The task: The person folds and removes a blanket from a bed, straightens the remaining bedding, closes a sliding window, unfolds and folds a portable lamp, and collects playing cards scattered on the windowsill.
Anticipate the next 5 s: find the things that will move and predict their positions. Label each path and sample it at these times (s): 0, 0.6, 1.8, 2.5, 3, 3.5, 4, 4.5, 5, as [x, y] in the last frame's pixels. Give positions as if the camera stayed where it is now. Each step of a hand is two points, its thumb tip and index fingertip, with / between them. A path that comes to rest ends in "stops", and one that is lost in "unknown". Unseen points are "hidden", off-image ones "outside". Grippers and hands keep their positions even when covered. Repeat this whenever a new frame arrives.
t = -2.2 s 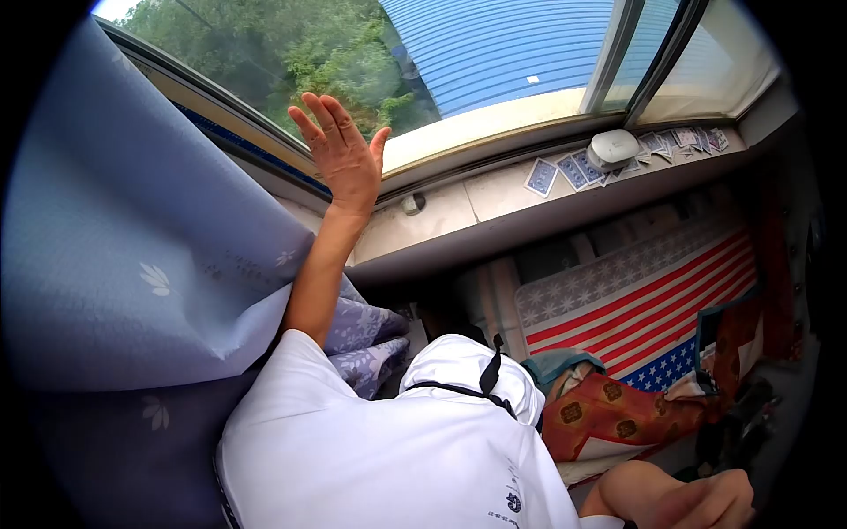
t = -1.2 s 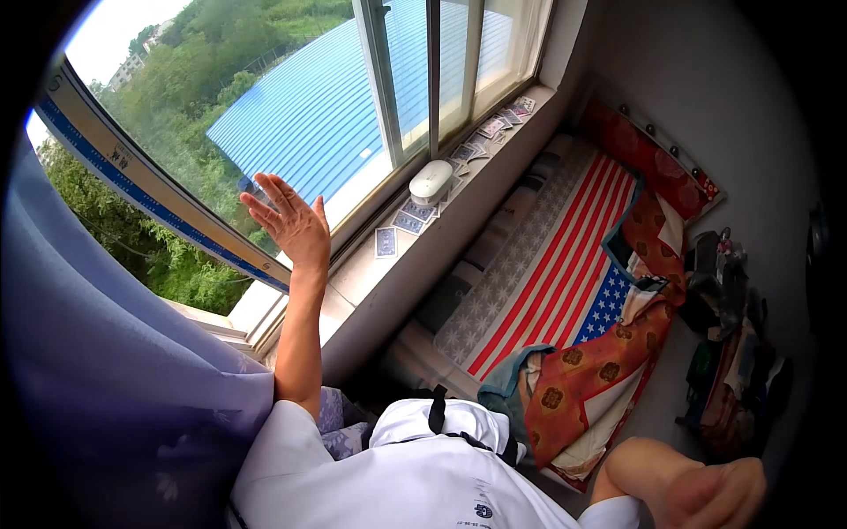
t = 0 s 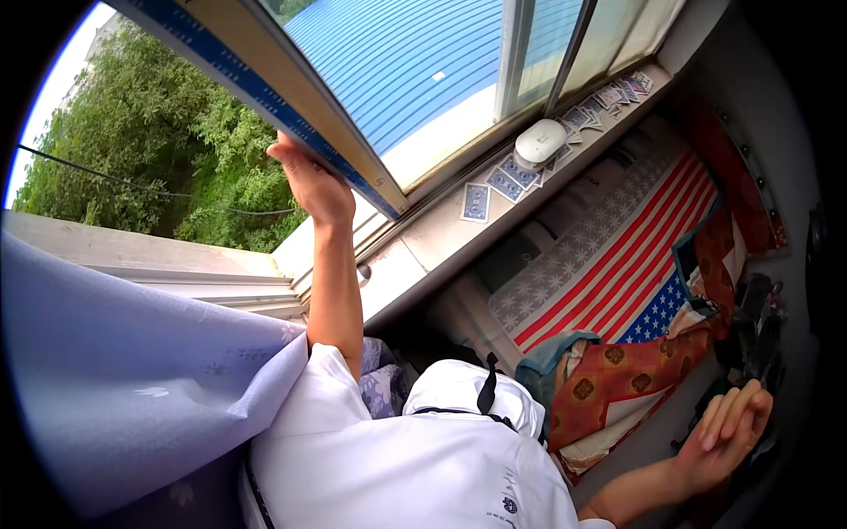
sliding glass window sash with blue-taped frame: [410, 66] outside stops
left hand: [268, 153]/[301, 94] [473, 52]/[477, 49] [550, 40]/[552, 47] [357, 78]/[370, 72] [419, 30]/[449, 35] [538, 12]/[548, 14] [552, 32]/[559, 27] [527, 44]/[534, 40] [539, 28]/[548, 30]
right hand: [749, 412]/[750, 393] [725, 353]/[721, 340] [688, 386]/[687, 380] [680, 403]/[680, 397] [670, 423]/[670, 415] [641, 440]/[640, 433] [637, 438]/[635, 433] [628, 437]/[628, 430] [628, 435]/[625, 429]

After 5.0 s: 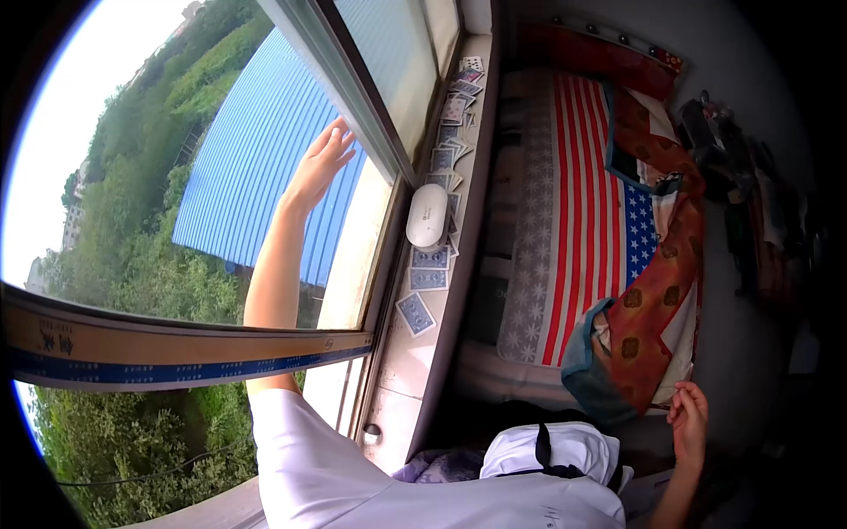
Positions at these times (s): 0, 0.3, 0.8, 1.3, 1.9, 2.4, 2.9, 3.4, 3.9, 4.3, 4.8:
sliding window screen with gray-green frame: [384, 60] [384, 60] [379, 7] outside outside outside outside hidden hidden hidden hidden
left hand: [337, 129]/[350, 117] [350, 120]/[367, 114] [366, 134]/[360, 129] [360, 148]/[357, 143] [360, 156]/[359, 139] [361, 154]/[354, 149] [353, 172]/[347, 155] [248, 307]/[251, 277] [281, 226]/[278, 202] [349, 185]/[344, 160] [197, 358]/[212, 324]
right hand: [685, 389]/[679, 387] [690, 398]/[685, 394] [689, 388]/[683, 385] [694, 393]/[688, 391] [690, 383]/[685, 382] [692, 399]/[687, 396] [689, 388]/[684, 387] [689, 369]/[684, 369] [692, 373]/[688, 372] [689, 390]/[685, 388] [677, 382]/[672, 379]

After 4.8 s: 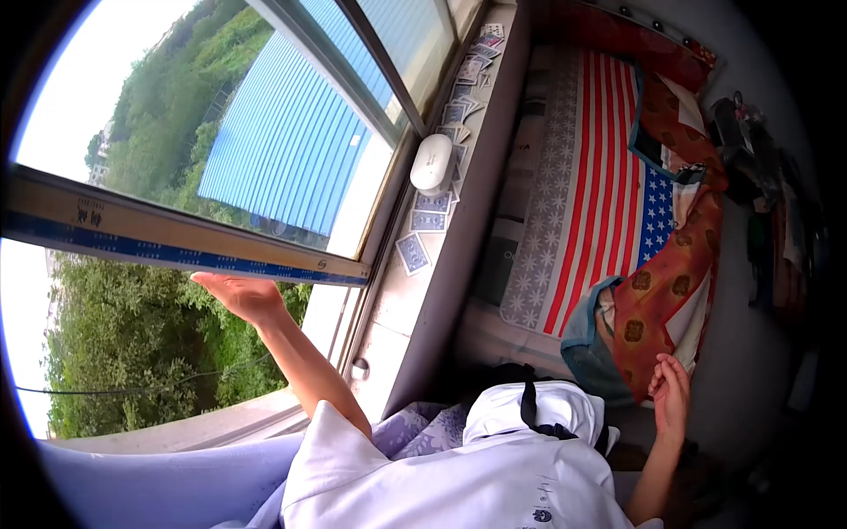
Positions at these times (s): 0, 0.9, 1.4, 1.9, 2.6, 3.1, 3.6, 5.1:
sliding glass window sash with blue-taped frame: [225, 132] [254, 244] [227, 341] [260, 349] [267, 355] [257, 398] [249, 397] [210, 351]
left hand: [201, 256]/[219, 228] [230, 301]/[213, 301] [224, 414]/[202, 424] [274, 401]/[268, 389] [279, 411]/[271, 406] [290, 446]/[273, 442] [335, 452]/[311, 443] [435, 187]/[425, 194]
right hand: [666, 362]/[661, 357] [665, 354]/[658, 348] [641, 339]/[633, 336] [620, 336]/[612, 335] [589, 342]/[580, 341] [569, 349]/[561, 349] [572, 360]/[565, 361] [623, 354]/[616, 352]

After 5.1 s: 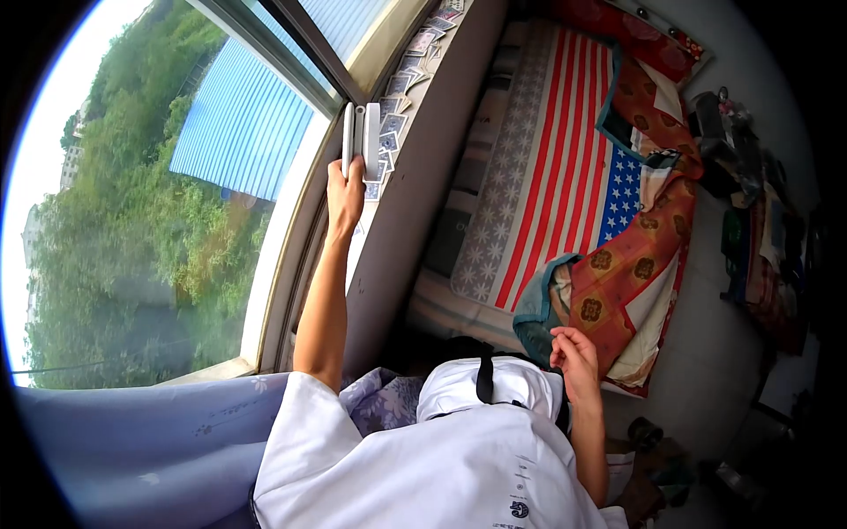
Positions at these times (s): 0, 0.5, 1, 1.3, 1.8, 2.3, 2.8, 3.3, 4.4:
white folding portable lamp: [360, 142] [500, 294] [420, 324] [344, 339] [306, 361] [323, 345] [321, 340] [312, 326] [315, 314]
left hand: [360, 159]/[353, 165] [474, 315]/[464, 276] [416, 344]/[399, 299] [314, 360]/[316, 303] [261, 370]/[282, 322] [283, 348]/[290, 314] [272, 341]/[270, 311] [224, 319]/[244, 292] [317, 324]/[328, 289]
right hand: [561, 336]/[554, 333] [509, 318]/[534, 257] [416, 356]/[432, 294] [364, 369]/[372, 305] [335, 387]/[342, 331] [356, 364]/[362, 310] [365, 355]/[370, 305] [369, 349]/[377, 305] [372, 373]/[386, 307]

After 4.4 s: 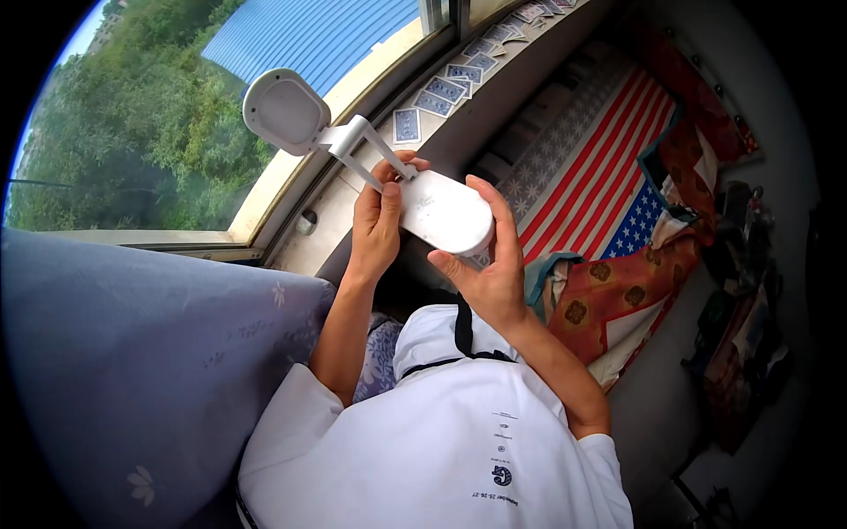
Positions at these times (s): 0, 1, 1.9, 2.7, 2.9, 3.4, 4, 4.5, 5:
white folding portable lamp: [390, 172] [402, 166] [427, 152] [431, 166] [438, 167] [436, 165] [460, 175] [456, 197] [459, 231]
left hand: [393, 180]/[412, 154] [419, 187]/[431, 162] [437, 153]/[469, 157] [441, 182]/[459, 169] [446, 189]/[458, 173] [445, 189]/[457, 172] [463, 206]/[470, 186] [325, 143]/[374, 127] [416, 184]/[423, 149]
right hand: [436, 254]/[479, 188] [465, 244]/[469, 210] [510, 241]/[503, 223] [526, 242]/[500, 227] [500, 251]/[493, 221] [487, 255]/[489, 221] [491, 259]/[517, 216] [520, 259]/[521, 223] [490, 276]/[496, 242]

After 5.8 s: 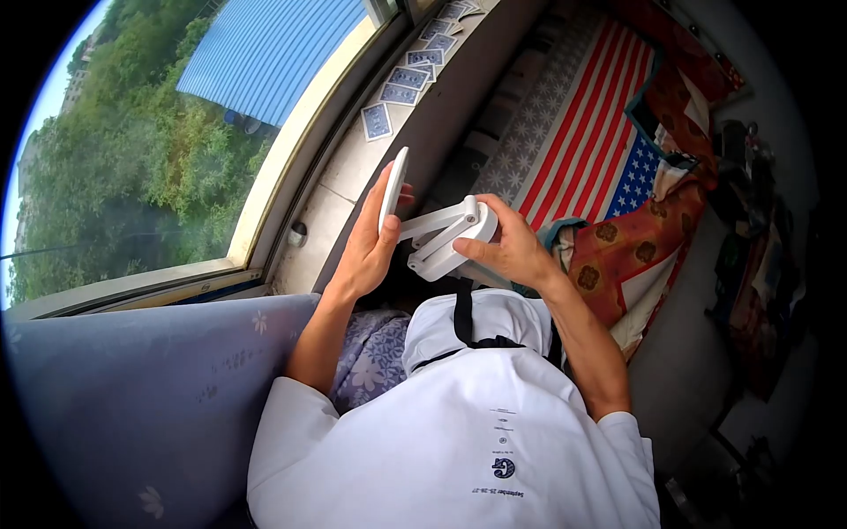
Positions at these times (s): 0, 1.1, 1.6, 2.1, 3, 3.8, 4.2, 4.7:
white folding portable lamp: [437, 227] [337, 180] [327, 189] stops
gray striped blanket with teal edge: [470, 165] [470, 165] [470, 165] [470, 165] [447, 229] [439, 212] [480, 216] [496, 204]
left hand: [405, 219]/[402, 170] [353, 197]/[311, 161] [392, 144]/[361, 125] [466, 136]/[461, 119] [409, 256]/[398, 258] [436, 243]/[434, 241] [504, 275]/[508, 270] [429, 227]/[412, 227]
right hand: [455, 246]/[461, 207] [476, 237]/[476, 202] [481, 234]/[478, 213] [557, 271]/[548, 262] [534, 278]/[530, 278] [502, 258]/[499, 261] [500, 229]/[502, 229] [523, 233]/[519, 239]

